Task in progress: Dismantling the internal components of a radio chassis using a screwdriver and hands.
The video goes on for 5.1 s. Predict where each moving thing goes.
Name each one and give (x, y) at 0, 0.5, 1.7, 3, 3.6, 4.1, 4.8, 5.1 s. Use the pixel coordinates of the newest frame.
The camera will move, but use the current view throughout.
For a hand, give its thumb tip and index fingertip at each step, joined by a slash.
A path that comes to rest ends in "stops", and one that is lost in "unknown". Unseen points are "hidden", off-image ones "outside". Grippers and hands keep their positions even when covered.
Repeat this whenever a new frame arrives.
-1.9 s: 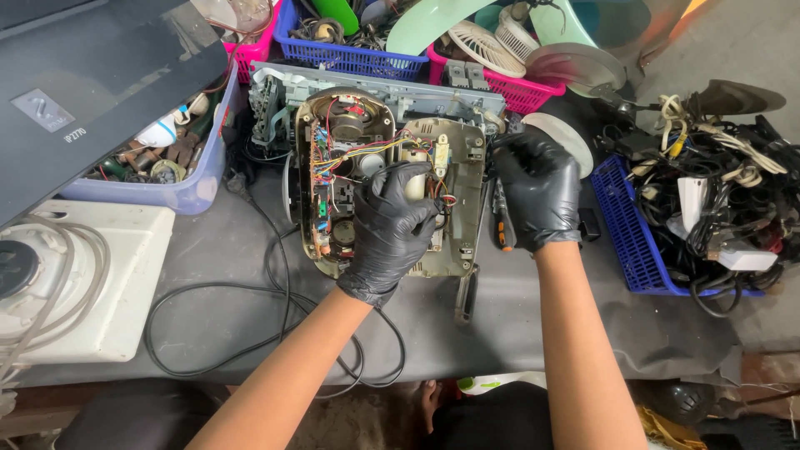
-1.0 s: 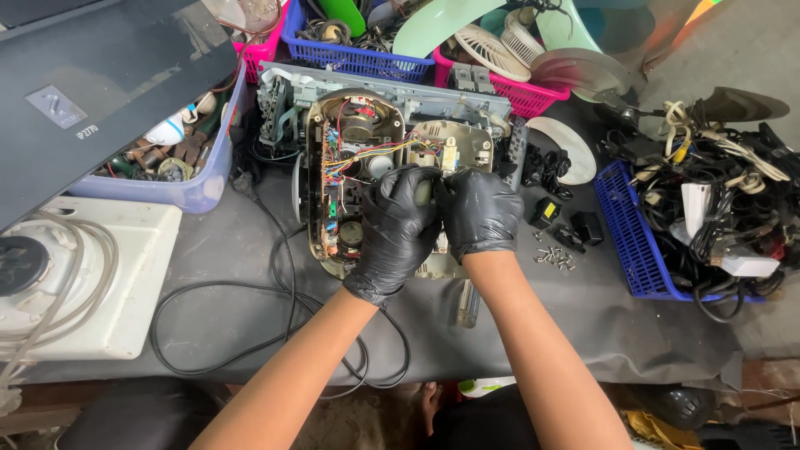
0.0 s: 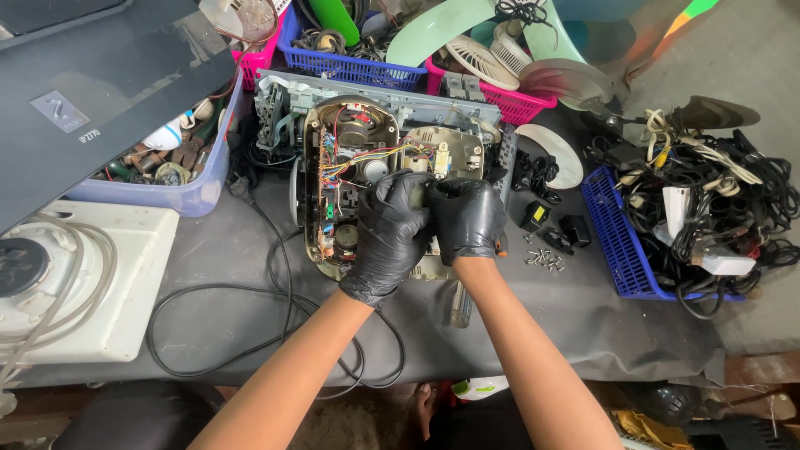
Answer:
left hand: (434, 214)/(434, 213) (435, 211)/(431, 217) (443, 203)/(421, 174) (444, 205)/(438, 181) (437, 195)/(436, 182) (453, 202)/(450, 181) (534, 268)/(544, 240) (539, 275)/(547, 246)
right hand: (429, 189)/(438, 186) (434, 194)/(438, 186) (436, 190)/(440, 184) (438, 189)/(443, 198) (446, 187)/(450, 194) (474, 190)/(476, 197) (544, 266)/(546, 261) (550, 278)/(550, 272)

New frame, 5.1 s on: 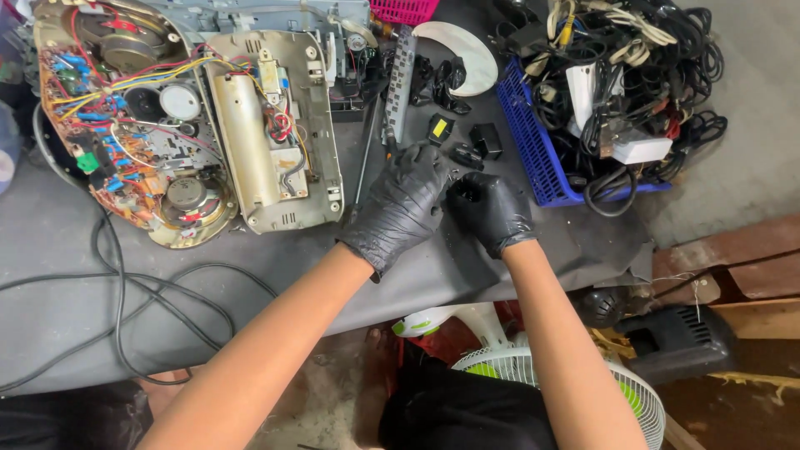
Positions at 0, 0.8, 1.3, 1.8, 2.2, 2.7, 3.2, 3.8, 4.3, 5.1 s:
opened radio chassis with wired halves: (200, 122) (200, 122) (218, 124) (227, 125) (226, 125) (222, 122) (214, 121) (229, 121) (227, 118) (218, 124)
left hand: (440, 202)/(445, 167) (382, 175)/(388, 124) (260, 172)/(218, 76) (269, 180)/(228, 81) (275, 178)/(229, 77) (279, 183)/(217, 69) (278, 176)/(218, 73) (278, 154)/(233, 88) (287, 157)/(237, 84) (391, 189)/(386, 129)
right hand: (456, 203)/(457, 196) (402, 143)/(404, 133) (283, 150)/(287, 108) (289, 147)/(296, 112) (290, 146)/(290, 113) (288, 149)/(284, 117) (283, 145)/(266, 108) (333, 142)/(347, 142) (333, 137)/(344, 149) (389, 164)/(392, 140)

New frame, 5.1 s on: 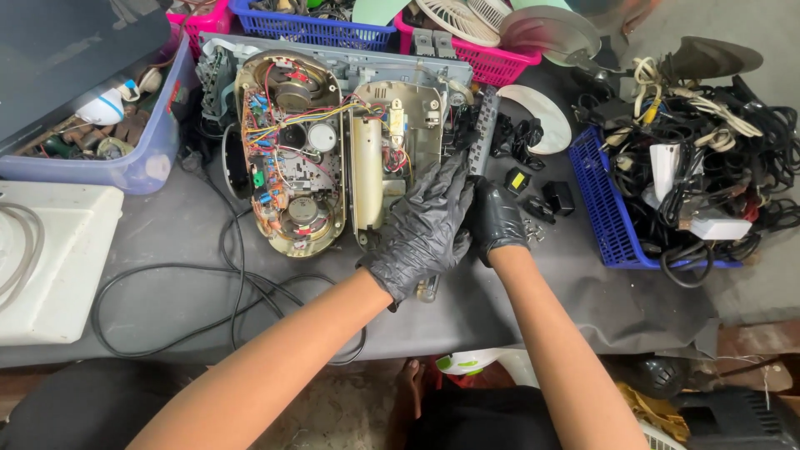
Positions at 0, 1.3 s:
left hand: (479, 230)/(483, 178) (214, 114)/(195, 66)
right hand: (467, 206)/(471, 184) (376, 152)/(379, 143)

